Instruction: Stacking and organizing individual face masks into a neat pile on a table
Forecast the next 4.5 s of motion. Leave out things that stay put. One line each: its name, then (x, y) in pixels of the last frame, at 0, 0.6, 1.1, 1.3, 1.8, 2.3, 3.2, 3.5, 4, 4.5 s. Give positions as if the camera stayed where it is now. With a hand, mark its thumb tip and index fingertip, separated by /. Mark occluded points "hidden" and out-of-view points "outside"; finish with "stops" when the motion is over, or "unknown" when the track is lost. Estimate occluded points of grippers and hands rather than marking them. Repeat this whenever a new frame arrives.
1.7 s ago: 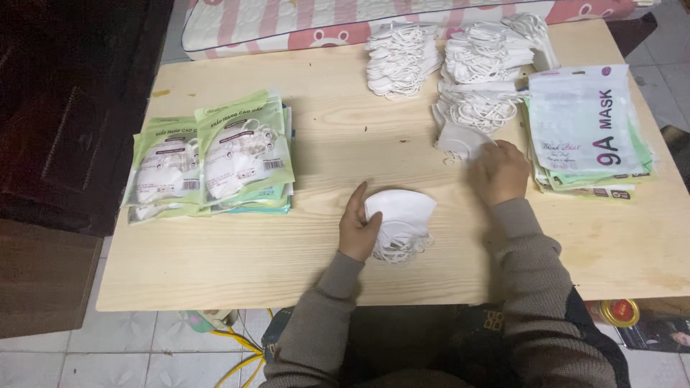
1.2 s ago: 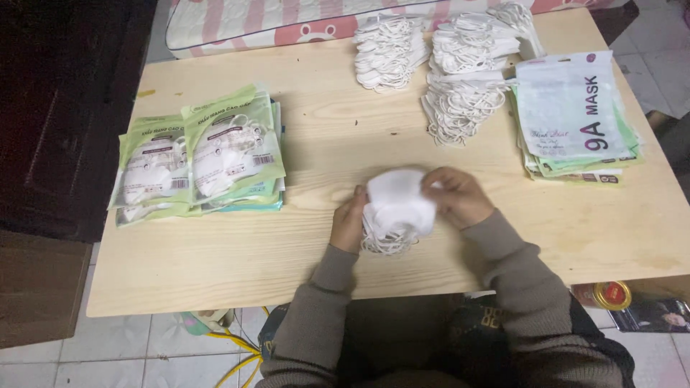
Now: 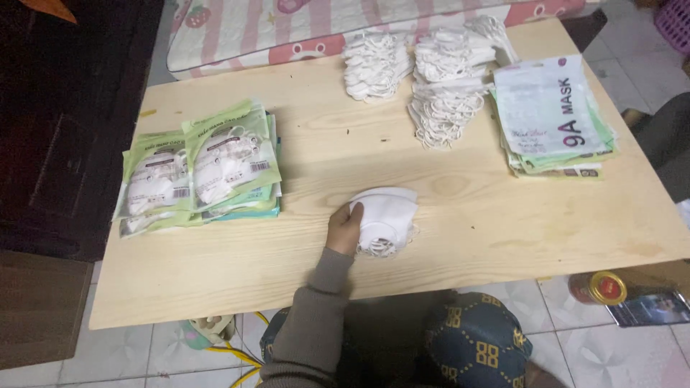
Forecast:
fanned pile of white masks: (445, 110) (433, 109) (445, 125) (444, 130) (438, 115) (431, 117) stops
white folded mask: hidden hidden hidden hidden hidden (430, 130) (390, 209) (381, 212) hidden hidden
left hand: (357, 204)/(362, 202) (358, 203)/(367, 203) (357, 201)/(365, 199) (356, 202)/(364, 200) (354, 200)/(363, 199) (355, 196)/(358, 192) (338, 195)/(348, 189) (340, 197)/(353, 191) (346, 197)/(355, 194) (355, 201)/(363, 199)
right hand: (533, 314)/(541, 314) (445, 124)/(435, 79) (442, 147)/(431, 118) (446, 161)/(429, 136) (428, 147)/(418, 121) (443, 123)/(445, 93) (392, 186)/(388, 170) (386, 190)/(385, 180) (381, 194)/(380, 185) (365, 204)/(362, 197)

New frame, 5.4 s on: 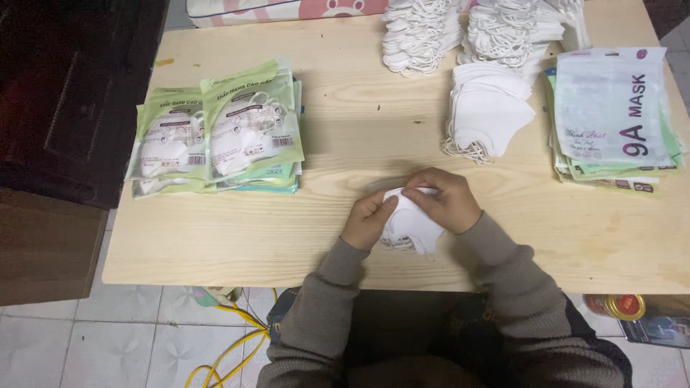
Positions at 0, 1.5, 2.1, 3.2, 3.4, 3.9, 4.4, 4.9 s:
white folded mask: (493, 124) (434, 208) (420, 211) hidden hidden hidden hidden hidden
white folded mask: hidden hidden hidden hidden (479, 128) (480, 129) (478, 135) (419, 205)
left hand: (394, 198)/(403, 193) (390, 192)/(399, 192) (383, 189)/(394, 190) (389, 194)/(393, 181) (389, 197)/(381, 163) (391, 203)/(404, 194) (389, 198)/(399, 187) (385, 193)/(390, 191)
right hand: (404, 192)/(406, 186) (448, 181)/(450, 167) (431, 189)/(428, 178) (447, 172)/(451, 160) (484, 140)/(493, 123) (483, 140)/(513, 108) (507, 129)/(511, 127) (439, 187)/(439, 187)

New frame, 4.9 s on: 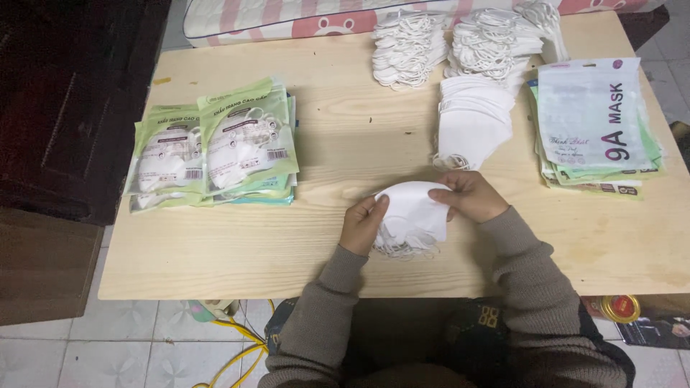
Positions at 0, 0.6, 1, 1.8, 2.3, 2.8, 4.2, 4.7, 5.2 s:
white folded mask: hidden (467, 139) (466, 140) (419, 212) hidden hidden hidden hidden hidden
right hand: (431, 193)/(432, 194) (475, 151)/(497, 116) (484, 140)/(490, 134) (430, 197)/(431, 196) (473, 146)/(488, 123) (492, 144)/(500, 134) (486, 146)/(500, 124) (490, 147)/(503, 130) (502, 140)/(506, 136)

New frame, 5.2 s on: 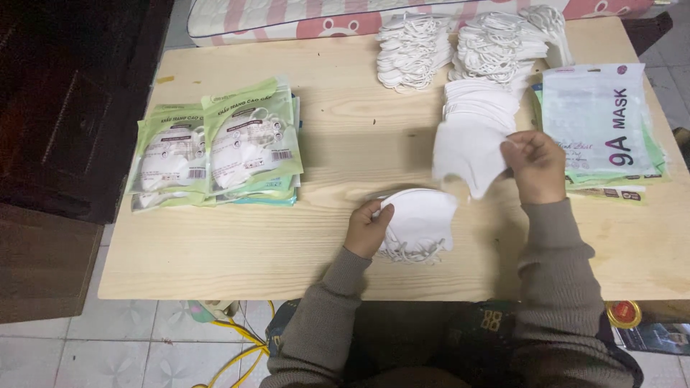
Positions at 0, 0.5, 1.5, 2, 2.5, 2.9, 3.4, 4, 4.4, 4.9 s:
white folded mask: (469, 156) (422, 215) hidden hidden hidden hidden hidden hidden hidden hidden
white folded mask: hidden hidden (467, 142) (475, 147) (424, 218) hidden hidden hidden hidden hidden
white folded mask: hidden hidden hidden hidden hidden hidden hidden (481, 139) (467, 139) (463, 154)
right hand: (505, 145)/(508, 141) (449, 193)/(449, 189) (481, 146)/(498, 126) (503, 140)/(507, 137) (441, 201)/(440, 199) (448, 128)/(466, 115) (477, 121)/(482, 120) (510, 139)/(531, 129) (473, 137)/(478, 120) (488, 138)/(485, 132)

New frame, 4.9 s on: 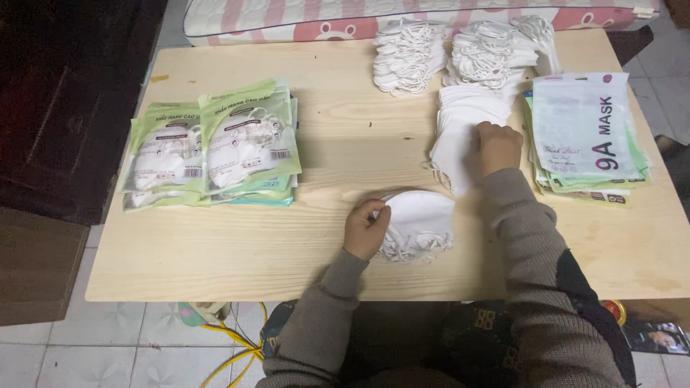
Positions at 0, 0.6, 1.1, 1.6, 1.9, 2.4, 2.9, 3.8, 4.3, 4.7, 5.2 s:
small stack of white masks: (416, 225) (414, 229) (415, 227) (418, 227) (418, 226) (410, 228) (371, 200) (389, 208) (395, 213) (387, 214) (406, 234)
white folded mask: (457, 157) (429, 221) (421, 223) hidden hidden hidden hidden hidden hidden hidden hidden
white folded mask: hidden hidden hidden hidden hidden hidden hidden hidden (461, 185) (434, 227) (417, 234)
left hand: (386, 206)/(387, 206) (387, 207)/(387, 206) (389, 207)/(387, 209) (389, 208)/(384, 210) (389, 208)/(386, 210) (375, 203)/(377, 204) (324, 195)/(331, 193) (349, 196)/(354, 197) (361, 199)/(369, 195) (371, 201)/(378, 195) (381, 208)/(388, 201)
right hand: (482, 143)/(479, 136) (429, 184)/(422, 186) (416, 196)/(414, 194) (451, 171)/(442, 136) (456, 180)/(440, 145) (405, 184)/(402, 176) (394, 227)/(393, 178) (464, 178)/(462, 151) (468, 170)/(472, 166) (435, 197)/(435, 188) (409, 210)/(410, 204)

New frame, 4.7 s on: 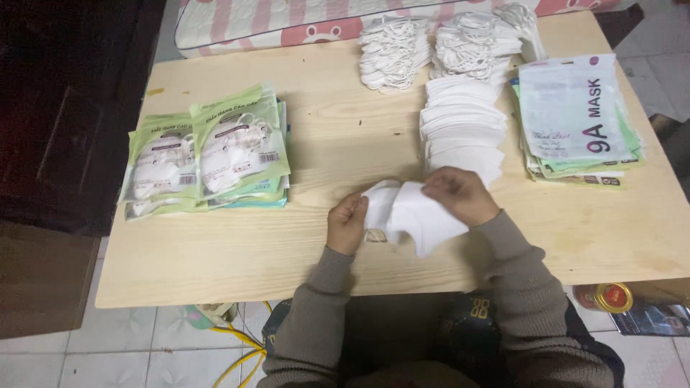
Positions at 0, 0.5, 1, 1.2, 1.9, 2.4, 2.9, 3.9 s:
small stack of white masks: (379, 208) (399, 226) (402, 229) (400, 223) (394, 221) (400, 225) stops
white folded mask: (425, 218) (409, 226) (410, 227) hidden hidden hidden hidden hidden
white folded mask: hidden hidden hidden (471, 166) (446, 177) (407, 224) (405, 226) hidden
left hand: (363, 197)/(370, 191) (373, 203)/(379, 196) (382, 208)/(387, 199) (378, 207)/(383, 198) (370, 204)/(374, 197) (375, 204)/(380, 197) stops
right hand: (424, 189)/(424, 179) (400, 203)/(402, 198) (397, 204)/(398, 200) (427, 190)/(434, 169) (459, 168)/(457, 162) (399, 203)/(397, 200) (394, 202)/(394, 201) (451, 168)/(453, 160)

